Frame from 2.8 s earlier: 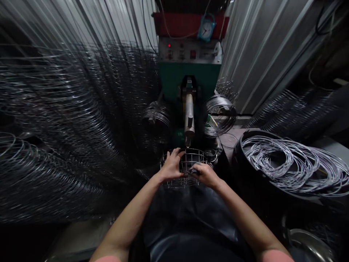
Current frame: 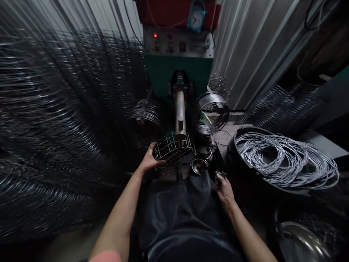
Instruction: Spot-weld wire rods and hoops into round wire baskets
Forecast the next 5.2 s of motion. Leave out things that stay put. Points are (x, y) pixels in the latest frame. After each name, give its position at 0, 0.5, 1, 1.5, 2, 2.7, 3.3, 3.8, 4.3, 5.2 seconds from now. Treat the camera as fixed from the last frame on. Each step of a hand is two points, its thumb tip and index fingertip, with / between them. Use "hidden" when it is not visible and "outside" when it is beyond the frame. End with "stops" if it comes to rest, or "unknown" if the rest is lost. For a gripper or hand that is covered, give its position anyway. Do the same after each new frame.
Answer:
round wire basket: (176, 160) (175, 170) (180, 171) (183, 171) (182, 169) (181, 163) (180, 152) (179, 150) (178, 158) (181, 168)
bunch of short wire rods: (220, 178) (223, 184) (199, 183) (189, 175) (188, 173) (188, 164) (203, 170) (212, 178) (210, 183) (186, 172)
right hand: (218, 175)/(218, 173) (217, 181)/(216, 180) (199, 187)/(193, 187) (190, 180)/(181, 174) (188, 177)/(182, 174) (187, 165)/(182, 163) (196, 169)/(196, 168) (210, 174)/(210, 172) (206, 187)/(204, 183) (187, 175)/(180, 173)

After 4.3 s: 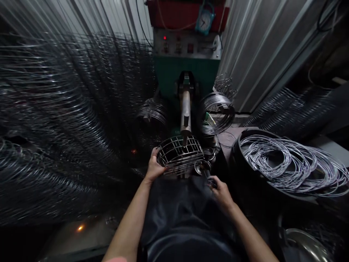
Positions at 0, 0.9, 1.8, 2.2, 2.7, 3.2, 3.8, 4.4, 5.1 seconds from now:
round wire basket: (181, 156) (183, 166) (183, 155) (183, 150) (182, 146) (180, 154) (186, 163) (180, 168) (182, 169)
bunch of short wire rods: (211, 182) (188, 170) (188, 156) (204, 169) (218, 181) (219, 189) (221, 196) (191, 169) (188, 170)
left hand: (172, 167)/(161, 148) (178, 175)/(176, 153) (181, 161)/(177, 141) (179, 157)/(174, 138) (176, 160)/(166, 137) (173, 163)/(161, 149) (176, 171)/(164, 156) (177, 179)/(176, 156) (180, 176)/(179, 154)
right hand: (207, 185)/(205, 182) (189, 173)/(183, 170) (186, 157)/(183, 155) (200, 166)/(198, 164) (216, 178)/(216, 175) (216, 184)/(216, 183) (216, 194)/(216, 193) (190, 175)/(187, 171) (187, 178)/(181, 167)

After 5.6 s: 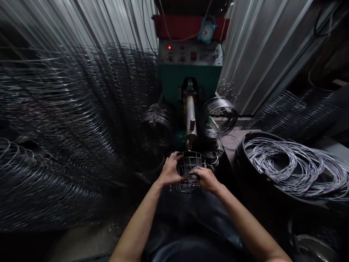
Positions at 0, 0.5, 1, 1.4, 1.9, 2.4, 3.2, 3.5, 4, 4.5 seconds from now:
round wire basket: (187, 172) (188, 166) (187, 161) (186, 157) (186, 155) (183, 154) (184, 175) (186, 174) (186, 169) (185, 166)
bunch of short wire rods: (194, 175) (194, 166) (196, 159) (213, 187) (218, 189) (220, 195) (192, 174) (194, 178) (192, 173) (194, 167)
left hand: (185, 178)/(183, 156) (187, 169)/(184, 149) (186, 162)/(181, 144) (185, 159)/(179, 142) (184, 156)/(177, 139) (178, 165)/(163, 148) (182, 183)/(179, 161) (185, 182)/(183, 159) (185, 176)/(184, 155) (187, 169)/(184, 150)
right hand: (195, 178)/(188, 175) (192, 167)/(189, 166) (193, 161)/(192, 154) (209, 182)/(211, 180) (215, 183)/(215, 182) (215, 194)/(215, 194) (190, 179)/(187, 180) (191, 182)/(187, 176) (193, 176)/(188, 174) (192, 168)/(188, 166)

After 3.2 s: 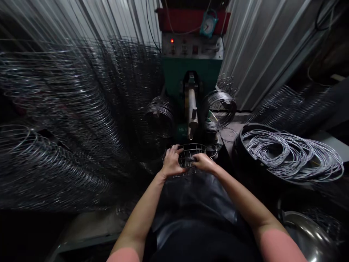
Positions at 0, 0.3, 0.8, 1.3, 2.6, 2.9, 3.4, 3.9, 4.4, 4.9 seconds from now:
round wire basket: (187, 160) (188, 160) (188, 156) (187, 153) (186, 142) (185, 142) (186, 148) (186, 154) (186, 160) (190, 160)
bunch of short wire rods: (194, 159) (195, 163) (193, 160) (195, 154) (223, 176) (221, 177) (217, 184) (218, 185) (196, 169) (195, 166)
left hand: (185, 168)/(182, 149) (187, 167)/(186, 147) (187, 162)/(186, 143) (189, 156)/(186, 139) (179, 153)/(171, 133) (178, 152)/(170, 135) (177, 155)/(170, 141) (177, 161)/(169, 146) (182, 168)/(180, 150) (188, 166)/(186, 148)
right hand: (192, 163)/(189, 165) (193, 167)/(189, 161) (194, 162)/(190, 160) (193, 155)/(190, 153) (221, 171)/(220, 171) (217, 177)/(216, 176) (213, 182)/(212, 182) (214, 183)/(213, 183) (195, 171)/(191, 172) (196, 168)/(190, 163)

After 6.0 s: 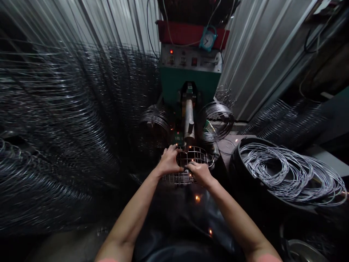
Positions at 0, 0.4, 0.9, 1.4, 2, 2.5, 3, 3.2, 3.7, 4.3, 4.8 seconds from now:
round wire basket: (185, 165) (185, 162) (183, 157) (183, 165) (184, 176) (185, 172) (188, 167) (186, 162) (186, 154) (182, 153) (179, 175)
bunch of short wire rods: (189, 168) (190, 158) (207, 194) (221, 190) (193, 176) (189, 176) (191, 168) (191, 160) (211, 192) (226, 192) (197, 185)
left hand: (183, 168)/(182, 150) (183, 161)/(181, 147) (183, 154)/(179, 141) unknown
right hand: (189, 168)/(185, 166) (189, 163)/(185, 159) (208, 193)/(206, 188) (218, 189)/(217, 188) (191, 181)/(188, 183) (189, 178)/(184, 175) (188, 168)/(185, 166) (188, 162)/(185, 160) (209, 190)/(208, 186) (220, 193)/(219, 189) (195, 190)/(190, 190)

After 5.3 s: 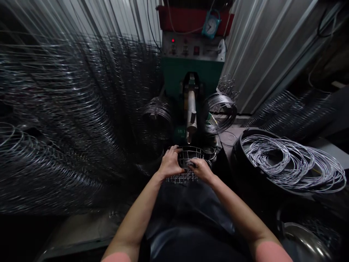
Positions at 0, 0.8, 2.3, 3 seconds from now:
round wire basket: (185, 164) (186, 162) (188, 155) (188, 159)
bunch of short wire rods: (191, 164) (191, 163) (210, 195) (207, 147)
left hand: (184, 169)/(183, 150) (185, 163)/(182, 145) (187, 155)/(183, 139) (186, 144)/(182, 137)
right hand: (188, 166)/(185, 165) (191, 164)/(188, 163) (204, 195)/(206, 197) (203, 146)/(201, 145)

